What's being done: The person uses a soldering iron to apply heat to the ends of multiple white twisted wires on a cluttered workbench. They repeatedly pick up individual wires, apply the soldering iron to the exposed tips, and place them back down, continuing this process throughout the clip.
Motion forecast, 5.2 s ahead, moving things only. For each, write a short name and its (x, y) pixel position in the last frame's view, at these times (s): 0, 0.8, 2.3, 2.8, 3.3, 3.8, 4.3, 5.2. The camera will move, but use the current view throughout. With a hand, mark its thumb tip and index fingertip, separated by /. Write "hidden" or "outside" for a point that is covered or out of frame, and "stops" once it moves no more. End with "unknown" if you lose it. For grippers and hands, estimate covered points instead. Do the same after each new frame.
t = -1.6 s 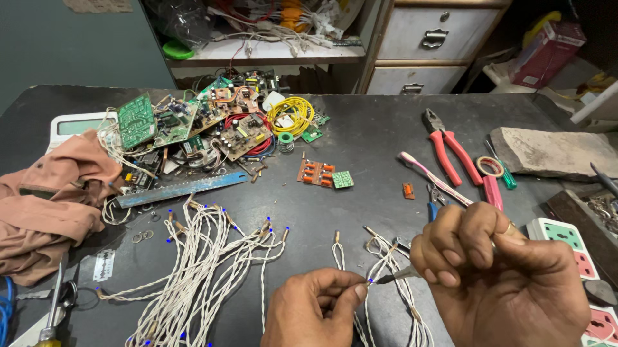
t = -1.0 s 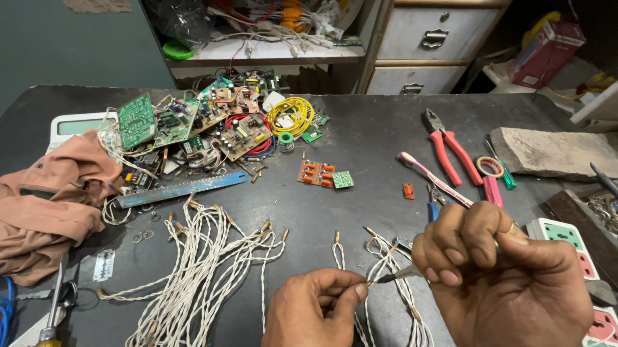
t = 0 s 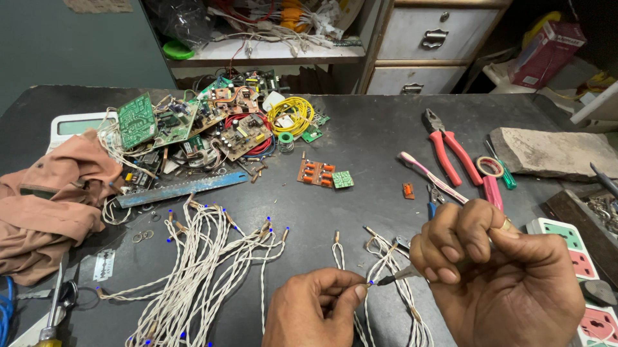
slim soldering iron / tester probe: (408, 273) (407, 273) (407, 268) (407, 268) (428, 269) (413, 264) (416, 262) (381, 329)
left hand: (361, 286)/(360, 283) (363, 288)/(362, 284) (359, 281)/(355, 280) (360, 282)/(357, 281) (349, 266)/(343, 260) (352, 263)/(346, 256) (293, 345)/(266, 343) (330, 312)/(321, 330)
right hand: (515, 234)/(487, 255) (511, 232)/(485, 255) (522, 239)/(492, 260) (522, 239)/(492, 260) (533, 220)/(495, 242) (372, 261)/(369, 257) (376, 260)/(379, 262) outside/(342, 346)

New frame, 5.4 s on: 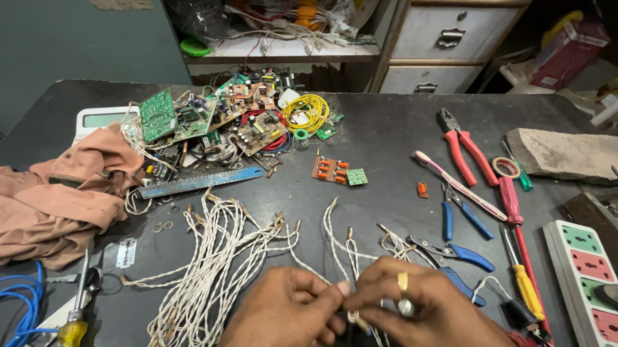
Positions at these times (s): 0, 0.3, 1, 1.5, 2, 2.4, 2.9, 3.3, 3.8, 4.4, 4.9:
slim soldering iron / tester probe: (406, 308) (430, 265) (450, 256) (433, 259) (446, 250) (438, 253) (435, 256) (433, 256) (431, 257) (426, 260) (426, 260)
left hand: (347, 291)/(336, 313) (368, 266)/(370, 241) (373, 258)/(371, 253) (379, 260)/(372, 261) (377, 266)/(367, 266) (379, 273)/(369, 273) (379, 273)/(371, 273) (378, 271)/(370, 278) stops
right hand: (359, 322)/(346, 308) (373, 265)/(374, 261) (408, 251)/(400, 243) (396, 250)/(393, 250) (565, 210)/(523, 227) (557, 215)/(526, 243) (557, 216)/(525, 246) (555, 223)/(525, 247) (555, 234)/(520, 258) (544, 242)/(512, 257) (545, 246)/(519, 268)

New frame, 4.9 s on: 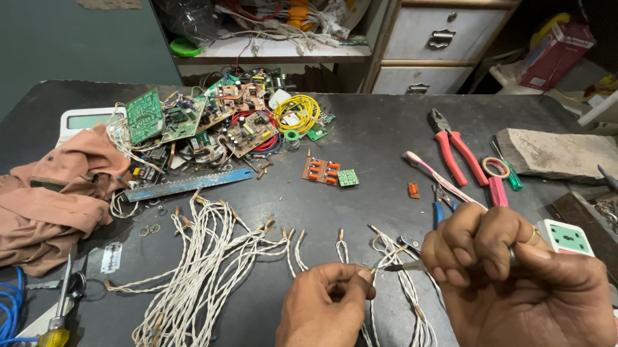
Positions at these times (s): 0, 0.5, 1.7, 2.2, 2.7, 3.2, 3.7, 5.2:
slim soldering iron / tester probe: (417, 265) (415, 268) (416, 266) (472, 248) (389, 295) (389, 305) (393, 332) hidden
white twisted-wire string of lights: (210, 262) (209, 263) (209, 263) (210, 262) (207, 263) (204, 252) (203, 260) (186, 264)
left hand: (367, 272)/(366, 283) (368, 276)/(367, 289) (373, 284)/(367, 283) (365, 280)/(365, 277) (330, 257)/(333, 258) (292, 251)/(288, 246) (285, 289)/(270, 292) (284, 268)/(272, 259)
right hand: (534, 250)/(509, 273) (531, 261)/(503, 279) (509, 230)/(480, 245) (462, 214)/(453, 230) (345, 307)/(340, 291) (336, 313)/(334, 304) (343, 340)/(346, 333) outside

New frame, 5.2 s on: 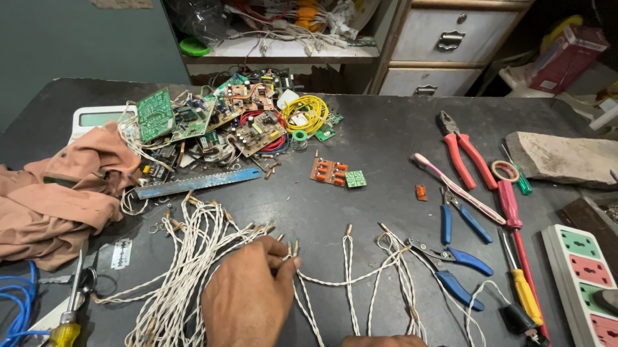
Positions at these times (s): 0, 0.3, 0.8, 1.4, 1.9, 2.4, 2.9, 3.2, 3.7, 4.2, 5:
slim soldering iron / tester probe: hidden hidden (430, 298) (453, 253) (444, 256) (438, 261) stops
left hand: (294, 266)/(282, 257) (305, 264)/(295, 264) (340, 247)/(330, 251) (383, 284)/(376, 277) (387, 286)/(376, 283) (385, 288)/(375, 286) (386, 286)/(376, 286) (386, 283)/(375, 280) (385, 280)/(379, 272) stops
right hand: outside outside/(364, 346) (415, 301)/(394, 296) (584, 217)/(561, 247) (566, 225)/(540, 254) (544, 224)/(515, 243) (541, 218)/(512, 235) (544, 217)/(516, 237) (544, 219)/(516, 240) (542, 219)/(516, 239) (548, 221)/(519, 239)

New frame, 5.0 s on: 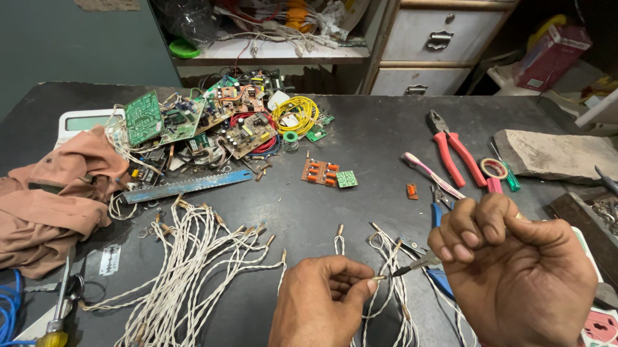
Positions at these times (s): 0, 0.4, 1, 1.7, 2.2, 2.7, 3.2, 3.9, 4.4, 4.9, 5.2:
slim soldering iron / tester probe: (426, 260) (425, 260) (422, 260) (422, 260) (423, 260) (422, 260) (425, 270) (429, 279) (424, 315) (440, 316) (449, 317)
white twisted-wire string of lights: (192, 268) (191, 267) (193, 267) (193, 267) (191, 268) (192, 269) (191, 269) (183, 266) (179, 251) (189, 265) (190, 270)
left hand: (372, 282)/(367, 276) (373, 281)/(367, 276) (371, 278)/(365, 279) (370, 277)/(364, 271) (370, 277)/(365, 272) (370, 277)/(365, 271) (354, 253)/(344, 250) (292, 265)/(276, 269) (249, 268)/(242, 261) (279, 301)/(275, 287) (286, 298)/(278, 290)
right hand: (527, 218)/(500, 237) (526, 218)/(499, 237) (524, 230)/(498, 244) (524, 222)/(500, 242) (523, 219)/(502, 242) (523, 220)/(501, 240) (433, 232)/(430, 244) (390, 277)/(415, 290) (328, 329)/(332, 315) (377, 314)/(389, 293) (349, 309)/(358, 302)

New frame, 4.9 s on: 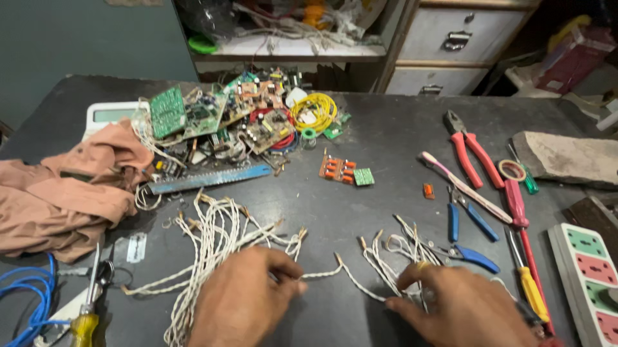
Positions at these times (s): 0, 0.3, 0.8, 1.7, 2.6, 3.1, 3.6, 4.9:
slim soldering iron / tester probe: (460, 313) (470, 314) (390, 296) (409, 287) (405, 298) (415, 307) (446, 279) (456, 259)
white twisted-wire string of lights: (212, 253) (213, 257) (212, 274) (240, 265) (165, 261) (175, 260) (177, 256) (187, 254)
left hand: (300, 291)/(295, 277) (307, 288)/(299, 280) (172, 274)/(156, 268) (193, 235)/(175, 254) (313, 262)/(300, 244) (364, 264)/(357, 256) (378, 284)/(374, 273) (389, 278)/(380, 273)
right hand: (396, 308)/(408, 288) (368, 302)/(376, 295) (371, 298)/(376, 289) (393, 296)/(398, 286) (377, 304)/(379, 297) (373, 304)/(378, 290) (403, 264)/(390, 249) (579, 219)/(544, 237)

